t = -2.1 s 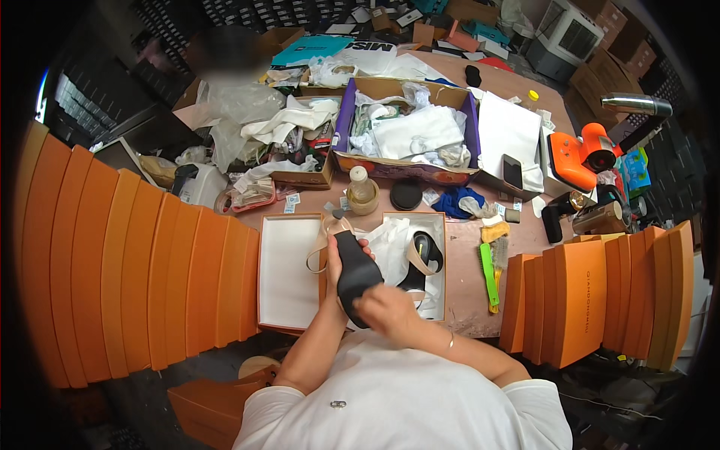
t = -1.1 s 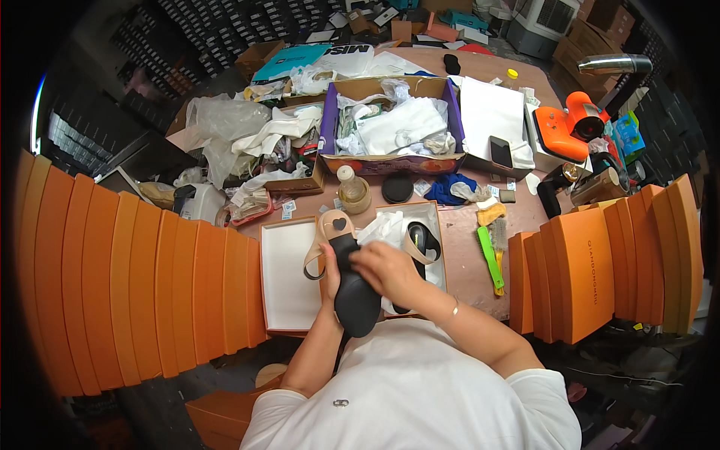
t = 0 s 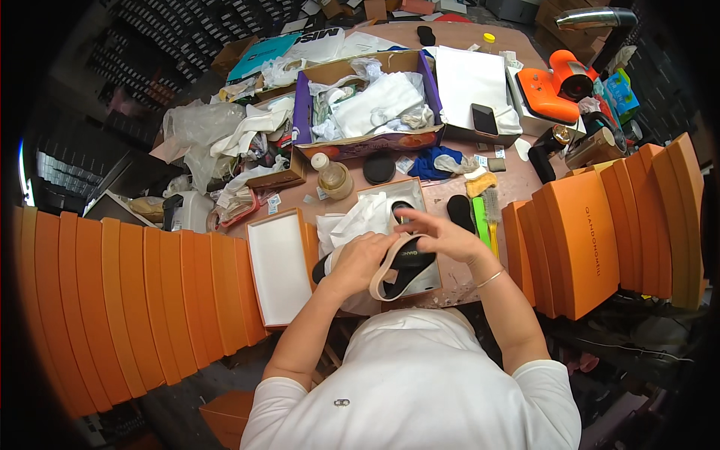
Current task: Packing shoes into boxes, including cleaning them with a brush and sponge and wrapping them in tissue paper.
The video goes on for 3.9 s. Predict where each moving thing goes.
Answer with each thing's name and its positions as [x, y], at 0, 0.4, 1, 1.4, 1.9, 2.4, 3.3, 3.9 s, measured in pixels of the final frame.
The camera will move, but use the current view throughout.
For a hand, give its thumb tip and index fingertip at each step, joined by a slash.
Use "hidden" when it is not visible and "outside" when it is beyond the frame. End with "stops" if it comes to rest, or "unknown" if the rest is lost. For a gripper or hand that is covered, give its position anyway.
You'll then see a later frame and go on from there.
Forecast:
black sandal with beige straps: [382, 261] [381, 246] [467, 247] [458, 270] [458, 270] [458, 270] [458, 270] hidden
second black sandal with beige straps: [403, 214] [403, 214] [406, 248] [409, 251] [441, 290] [511, 261] [393, 355] hidden
white dust bag with script logo: [358, 220] [358, 220] [358, 220] [358, 220] [375, 247] [389, 247] [363, 317] [426, 342]
left hand: [392, 272]/[398, 235] [355, 264]/[351, 246] [393, 246]/[389, 237] [403, 249]/[405, 247] [340, 238]/[341, 236] [335, 243]/[336, 242] [338, 335]/[346, 317] [423, 385]/[449, 379]
right hand: [415, 254]/[401, 218] [411, 269]/[407, 246] [473, 296]/[473, 262] [454, 283]/[438, 242] [462, 325]/[441, 306] [513, 272]/[483, 274] [398, 307]/[378, 311] [416, 299]/[403, 285]

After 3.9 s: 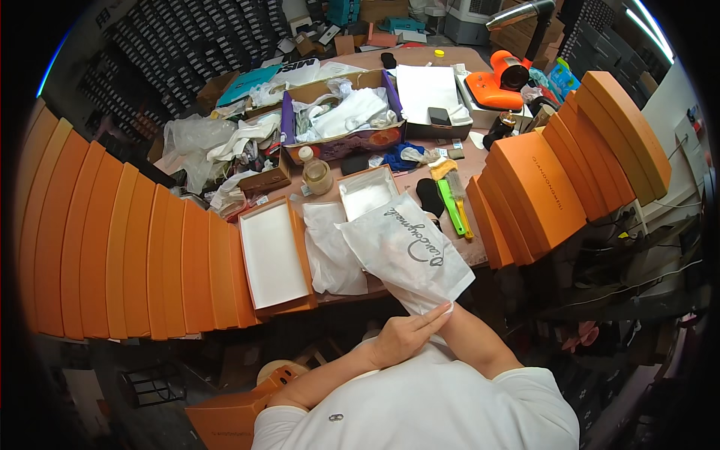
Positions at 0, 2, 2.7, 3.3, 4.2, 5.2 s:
black sandal with beige straps: hidden [471, 206] [442, 260] [442, 260] [444, 265] [457, 255]
white dust bag with script logo: [407, 253] [455, 206] [450, 163] [374, 224] [372, 229] [372, 229]
second white dust bag with script logo: [330, 250] [330, 250] [330, 250] [330, 250] [330, 255] [346, 285]
white tissue paper: [368, 193] [415, 195] [335, 225] [384, 197] [400, 212] [400, 212]
left hand: [419, 338]/[442, 319] [404, 221]/[395, 223] [305, 255]/[305, 253] [373, 235]/[375, 228] [316, 223]/[311, 220] [331, 284]/[329, 275]
right hand: [395, 250]/[382, 243] [455, 203]/[454, 197] [444, 180]/[444, 171] [368, 245]/[369, 222] [445, 279]/[451, 259] [454, 263]/[451, 243]

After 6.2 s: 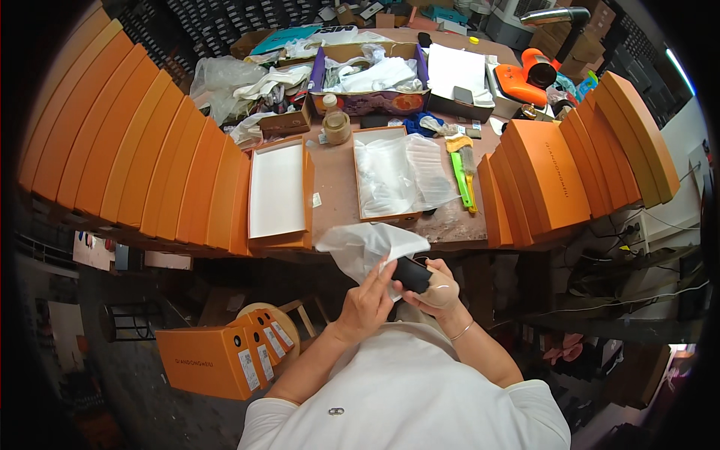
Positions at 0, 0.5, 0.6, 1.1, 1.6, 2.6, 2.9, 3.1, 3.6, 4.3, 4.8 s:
black sandal with beige straps: [414, 277] [413, 248] [410, 248] [403, 216] [412, 157] [401, 160] hidden hidden hidden hidden hidden
second white dust bag with script logo: [367, 250] [410, 238] [407, 241] [386, 212] [393, 144] [397, 142] [389, 148] [399, 153] [358, 150] [389, 169] [389, 175]
white tissue paper: [411, 173] [411, 173] [411, 173] [411, 173] [411, 173] [411, 173] [411, 173] [411, 173] [411, 173] [411, 173] [431, 166]
left hand: [385, 292]/[393, 260] [411, 318]/[432, 297] [401, 319]/[423, 299] [343, 193]/[334, 182] [418, 163]/[406, 159] [396, 144]/[391, 143] [396, 152]/[388, 134] [373, 161]/[378, 167] [342, 145]/[352, 149] [392, 172]/[384, 171] [388, 185]/[382, 178]
right hand: [431, 259]/[406, 260] [415, 250]/[409, 235] [410, 246]/[403, 230] [412, 213]/[402, 205] [406, 183]/[405, 170] [400, 160]/[397, 153] [405, 154]/[397, 150] [406, 153]/[396, 150] [348, 171]/[354, 155] [388, 196]/[406, 176] [421, 198]/[428, 185]

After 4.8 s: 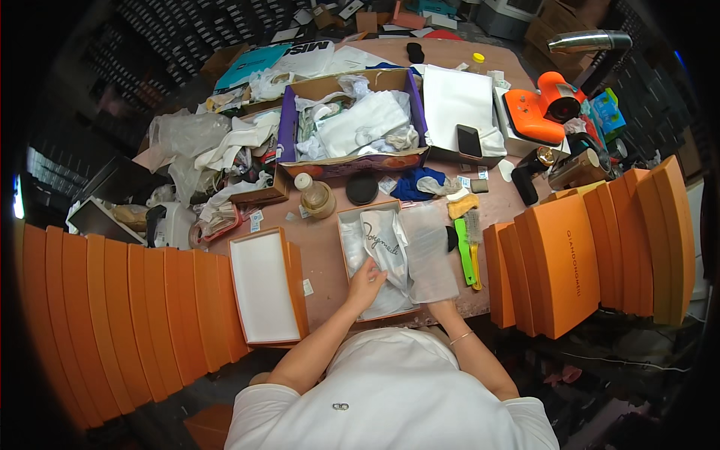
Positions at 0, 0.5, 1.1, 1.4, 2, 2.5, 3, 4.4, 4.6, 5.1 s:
white tissue paper: [429, 252] [374, 257] [380, 320] hidden hidden hidden hidden hidden hidden hidden
orange shoebox base: [378, 262] [378, 262] [353, 324] [363, 303] [404, 310] [687, 266] [682, 231] hidden hidden hidden
orange shoebox lid: [266, 286] [266, 286] [318, 268] [381, 278] [380, 279] hidden hidden hidden hidden hidden
second orange shoebox base: [296, 286] [296, 286] [296, 286] [296, 286] [296, 286] hidden hidden [285, 286] [298, 297] [392, 267]
second orange shoebox lid: hidden hidden [268, 296] [268, 296] [268, 296] hidden hidden [277, 288] [291, 297] [329, 298]
left hand: [382, 272]/[374, 259] [389, 305]/[379, 281] [364, 320]/[355, 298] [338, 295]/[339, 286] [336, 290]/[351, 282] [695, 284]/[692, 232] [693, 225]/[665, 176] [260, 333]/[248, 322] [289, 321]/[275, 315] [307, 286]/[314, 281]
right hand: [419, 284]/[426, 265] [386, 274]/[376, 258] [352, 265]/[354, 247] [404, 258]/[407, 258] [396, 311]/[416, 275] unknown

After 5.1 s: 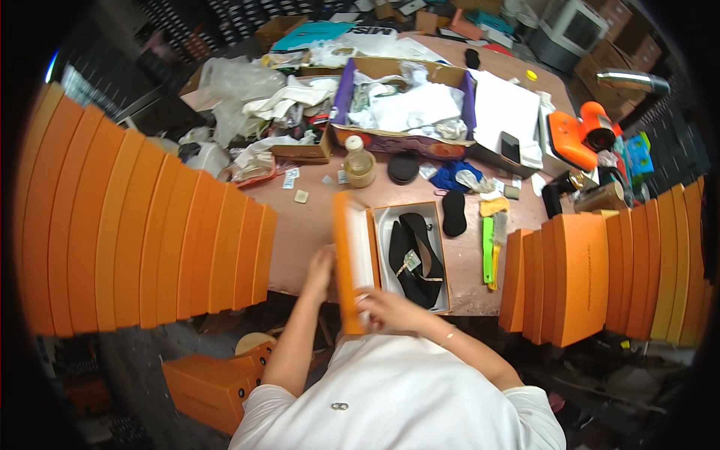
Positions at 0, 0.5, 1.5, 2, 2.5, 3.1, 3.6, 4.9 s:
second orange shoebox lid: [353, 262] [325, 237] stops
black pointed pump: [423, 247] [431, 249] [394, 240] [395, 240] [385, 247] [365, 248] [358, 248] [383, 241]
green brush: [488, 249] [488, 249] [484, 243] [482, 253] [423, 247] [440, 206] [439, 181] [439, 200]
left hand: [330, 249]/[337, 247] [382, 260]/[383, 249] [387, 237]/[400, 246] [395, 236]/[406, 250] [387, 237]/[398, 247] [366, 244]/[372, 247] [355, 258]/[347, 217] [337, 233]/[383, 246]
right hand: [368, 305]/[364, 293] [442, 244]/[441, 232] [482, 256]/[493, 250] [482, 266]/[496, 248] [435, 263]/[434, 238] [437, 227]/[433, 209] [433, 208]/[426, 188] [432, 196]/[424, 191]

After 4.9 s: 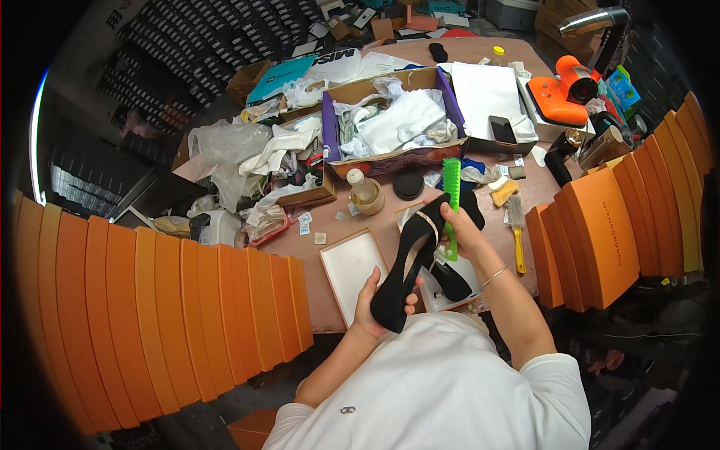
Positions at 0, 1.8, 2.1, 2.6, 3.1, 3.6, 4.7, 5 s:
black pointed pump: [409, 262] [397, 242] [408, 252] [421, 261] [414, 270] [417, 257] [405, 260] [402, 256]
green brush: [451, 206] [423, 217] [476, 199] [451, 249] [452, 259] [465, 243] [523, 233] [523, 243]
left hand: [364, 266]/[411, 265] [387, 276]/[367, 241] [390, 285]/[379, 252] [400, 302]/[396, 257] [403, 243]/[423, 261] [407, 234]/[427, 250] [384, 248]/[417, 254] [382, 250]/[414, 249]
right hand: [443, 205]/[435, 201] [451, 228]/[445, 207] [468, 229]/[467, 207] [437, 238]/[434, 232] [432, 288]/[447, 261] [449, 271]/[457, 248] [495, 240]/[508, 221] [464, 217]/[470, 202]

